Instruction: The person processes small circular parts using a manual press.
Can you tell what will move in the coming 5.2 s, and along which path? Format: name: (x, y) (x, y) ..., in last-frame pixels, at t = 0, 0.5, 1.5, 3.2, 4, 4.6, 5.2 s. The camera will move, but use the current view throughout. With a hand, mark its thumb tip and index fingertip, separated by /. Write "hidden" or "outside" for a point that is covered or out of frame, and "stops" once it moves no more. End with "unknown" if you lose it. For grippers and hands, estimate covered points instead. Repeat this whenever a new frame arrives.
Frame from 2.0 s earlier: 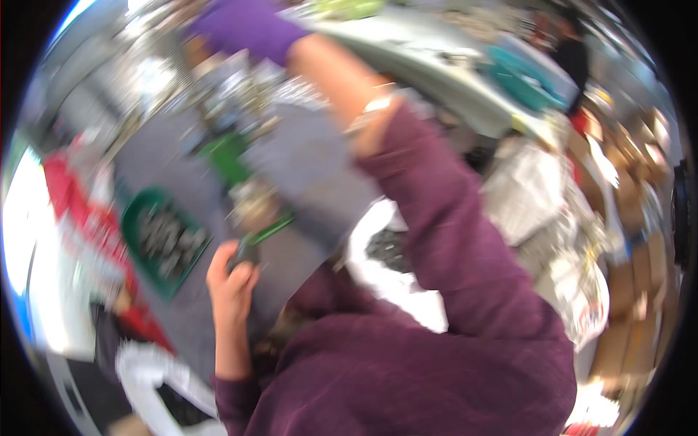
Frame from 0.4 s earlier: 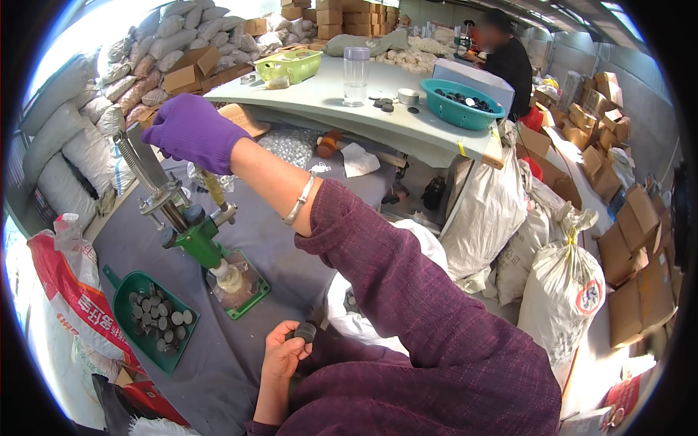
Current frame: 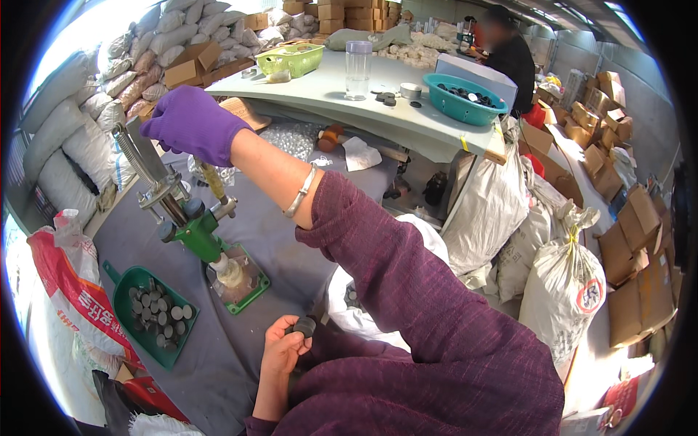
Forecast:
stack of dark round discs: (304, 326) (303, 326) (303, 326) (348, 294) hidden hidden hidden
left hand: (299, 334)/(299, 322) (298, 334)/(298, 322) (298, 334)/(298, 322) (347, 296)/(344, 288) (174, 338)/(163, 328) (172, 323)/(159, 317) (171, 313)/(163, 311)
right hand: (145, 132)/(157, 137) (145, 133)/(160, 137) (141, 132)/(156, 138) (138, 141)/(150, 144) (157, 113)/(159, 118) (155, 115)/(158, 119) (151, 121)/(153, 126)

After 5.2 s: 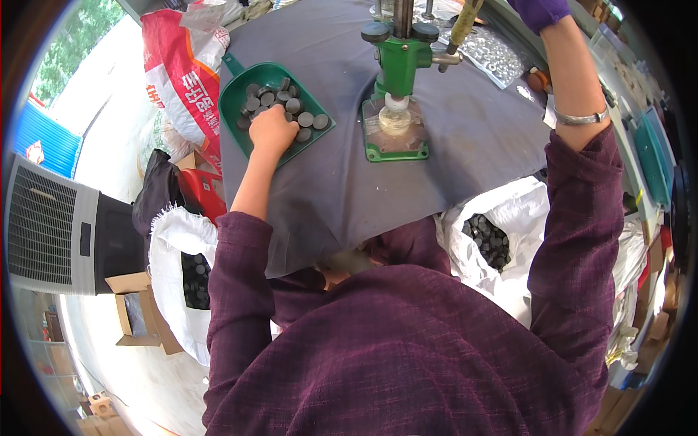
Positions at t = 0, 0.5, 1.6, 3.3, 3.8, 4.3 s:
left hand: (290, 123)/(281, 117) (300, 109)/(287, 98) (299, 107)/(296, 102) (366, 167)/(374, 159) (252, 119)/(252, 111) (279, 109)/(272, 107)

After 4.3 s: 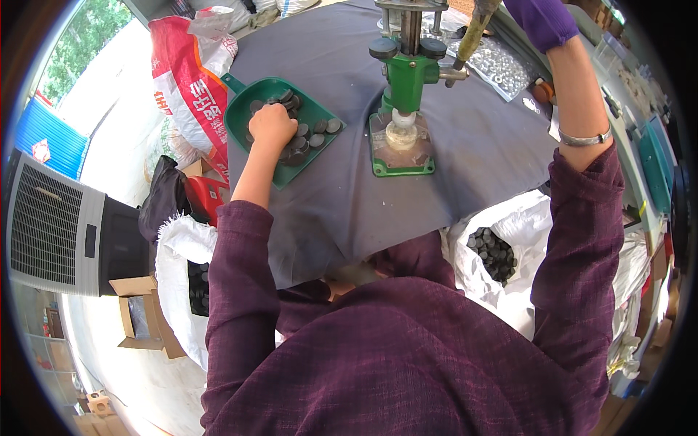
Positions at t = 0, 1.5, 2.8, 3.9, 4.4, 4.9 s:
stack of dark round discs: hidden hidden (307, 124) (487, 225) hidden hidden
left hand: (287, 120)/(279, 118) (287, 131)/(282, 121) (283, 120)/(300, 108) (492, 234)/(494, 206) (402, 212)/(408, 198) (279, 148)/(275, 145)

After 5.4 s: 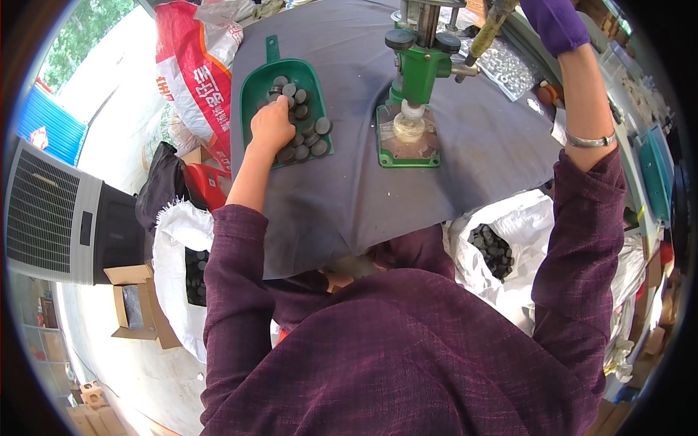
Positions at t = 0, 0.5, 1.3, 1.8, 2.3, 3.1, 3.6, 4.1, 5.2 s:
stack of dark round discs: hidden (286, 111) (353, 161) (493, 239) hidden hidden hidden hidden hidden
stack of dark round discs: hidden hidden hidden hidden hidden hidden hidden (281, 101) (304, 98)
left hand: (283, 122)/(283, 109) (293, 121)/(283, 94) (331, 155)/(352, 141) (495, 219)/(496, 214) (304, 167)/(287, 148) (284, 111)/(290, 95) (289, 114)/(287, 104) (292, 112)/(285, 94) (308, 107)/(305, 88)

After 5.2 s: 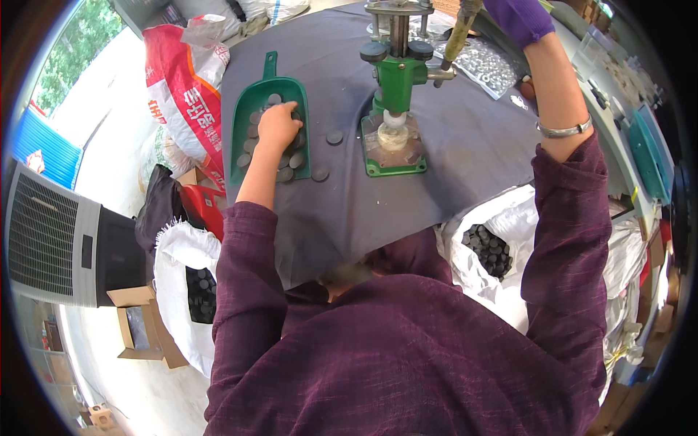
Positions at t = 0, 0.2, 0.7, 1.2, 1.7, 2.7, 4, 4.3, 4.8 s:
stack of dark round discs: (292, 113) (290, 116) (302, 124) (323, 147) hidden hidden hidden hidden hidden
left hand: (296, 122)/(292, 104) (293, 123)/(291, 110) (312, 129)/(307, 118) (327, 153)/(323, 146) (267, 138)/(263, 131) (248, 172)/(245, 174) (249, 144)/(245, 138) (252, 142)/(253, 135) (258, 154)/(258, 147)

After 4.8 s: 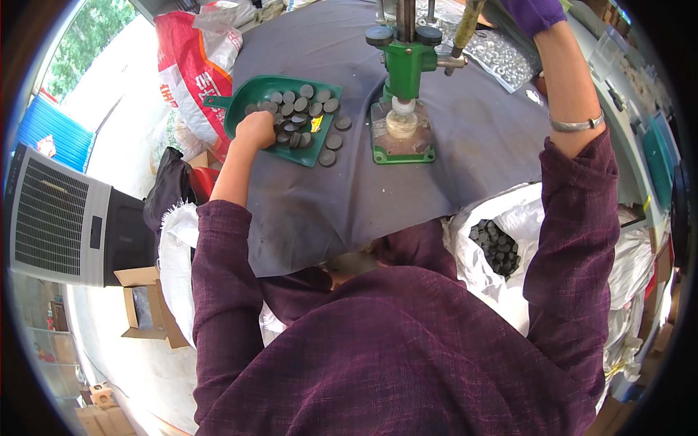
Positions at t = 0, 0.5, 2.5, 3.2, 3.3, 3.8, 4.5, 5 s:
stack of dark round discs: hidden hidden hidden hidden hidden (346, 122) (326, 160) (343, 162)
left hand: (266, 139)/(266, 132) (273, 133)/(272, 117) (414, 222)/(423, 206) (336, 149)/(327, 136) (338, 146)/(328, 133) (344, 128)/(338, 118) (319, 169)/(323, 153) (352, 177)/(350, 148)

